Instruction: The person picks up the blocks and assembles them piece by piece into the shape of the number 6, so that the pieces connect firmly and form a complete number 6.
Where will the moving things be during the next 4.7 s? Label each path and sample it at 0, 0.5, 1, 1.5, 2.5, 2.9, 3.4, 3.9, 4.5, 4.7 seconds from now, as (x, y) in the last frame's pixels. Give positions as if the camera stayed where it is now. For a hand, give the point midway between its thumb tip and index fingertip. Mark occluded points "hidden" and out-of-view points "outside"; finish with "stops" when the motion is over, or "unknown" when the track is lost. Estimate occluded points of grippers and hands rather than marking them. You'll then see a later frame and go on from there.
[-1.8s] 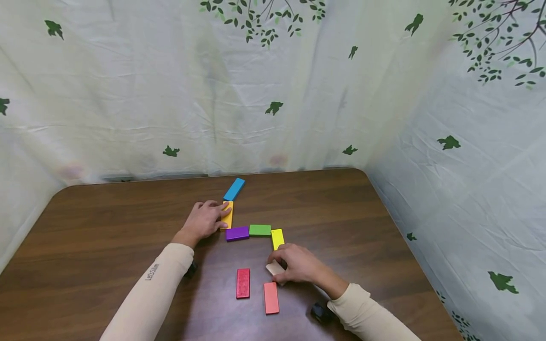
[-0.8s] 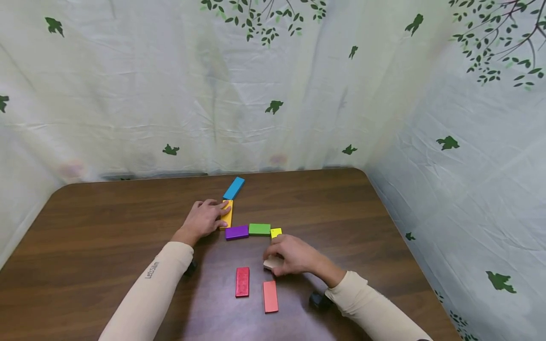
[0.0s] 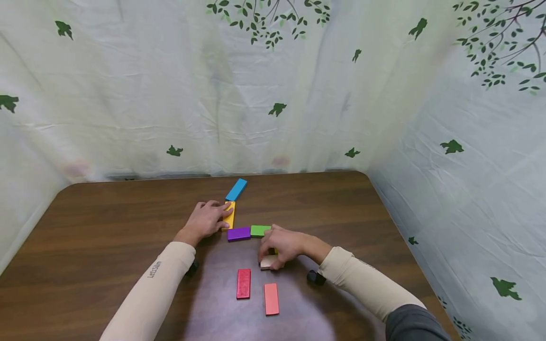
right hand: (257, 265) (258, 266) (257, 265) (255, 264) (234, 286) (235, 291) (234, 290) (235, 284) (233, 282) (233, 279)

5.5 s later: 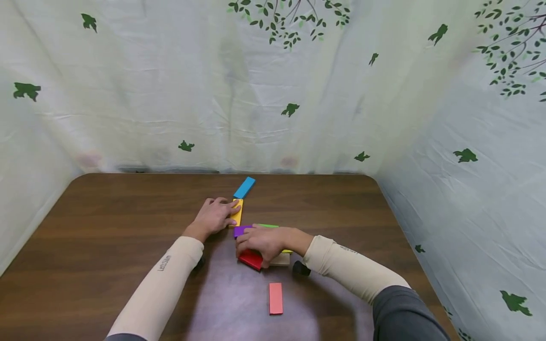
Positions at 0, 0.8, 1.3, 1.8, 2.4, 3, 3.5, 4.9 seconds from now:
right hand: (242, 263) (241, 264) (236, 263) (236, 263) (236, 263) (236, 264) (237, 264) (267, 303)

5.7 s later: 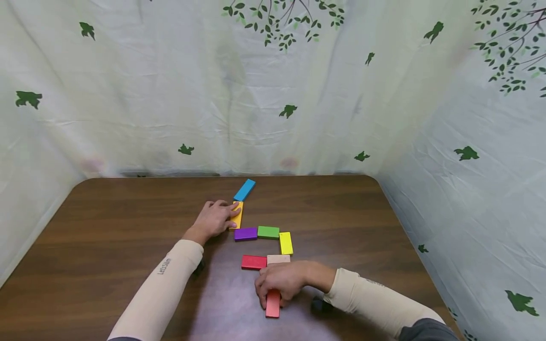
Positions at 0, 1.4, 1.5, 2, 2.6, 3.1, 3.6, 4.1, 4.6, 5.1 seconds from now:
salmon-orange block: (273, 302) (246, 271) (244, 269) (239, 258) (232, 254) (228, 252) (227, 254) stops
right hand: (264, 306) (233, 275) (230, 273) (226, 260) (219, 255) stops

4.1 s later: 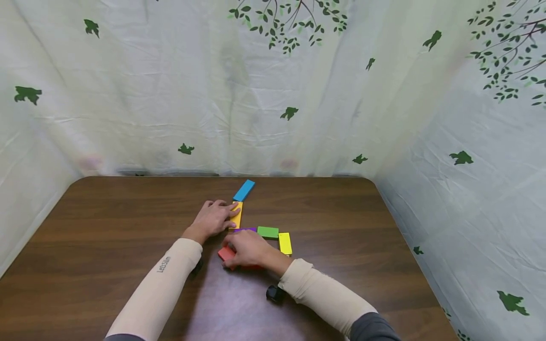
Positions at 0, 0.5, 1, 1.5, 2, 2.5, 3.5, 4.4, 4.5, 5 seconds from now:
right hand: (217, 255) (219, 255) (218, 256) (218, 257) (218, 258) (219, 259) (220, 258) (234, 252) (238, 253) (245, 261)

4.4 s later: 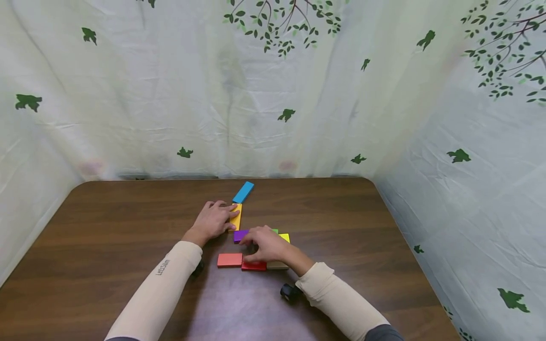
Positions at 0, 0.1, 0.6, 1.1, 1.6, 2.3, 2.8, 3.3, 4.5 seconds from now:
left hand: (230, 219) (230, 219) (230, 219) (230, 219) (231, 219) (226, 236) (223, 254) (224, 258) (221, 254)
right hand: (234, 253) (238, 255) (245, 262) stops

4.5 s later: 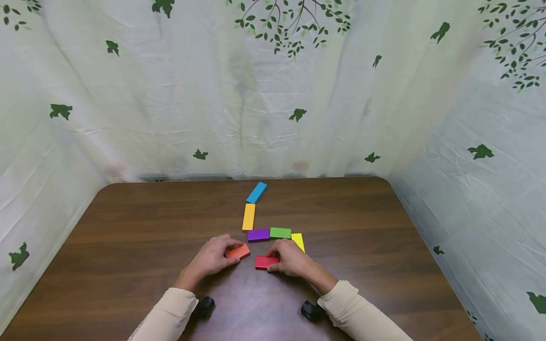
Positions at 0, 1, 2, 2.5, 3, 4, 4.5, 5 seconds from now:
salmon-orange block: (238, 252) (236, 245) (236, 245) (237, 244) (239, 244) stops
left hand: (234, 253) (233, 244) (235, 245) (232, 245) (234, 245) (236, 245) (236, 244) (238, 240)

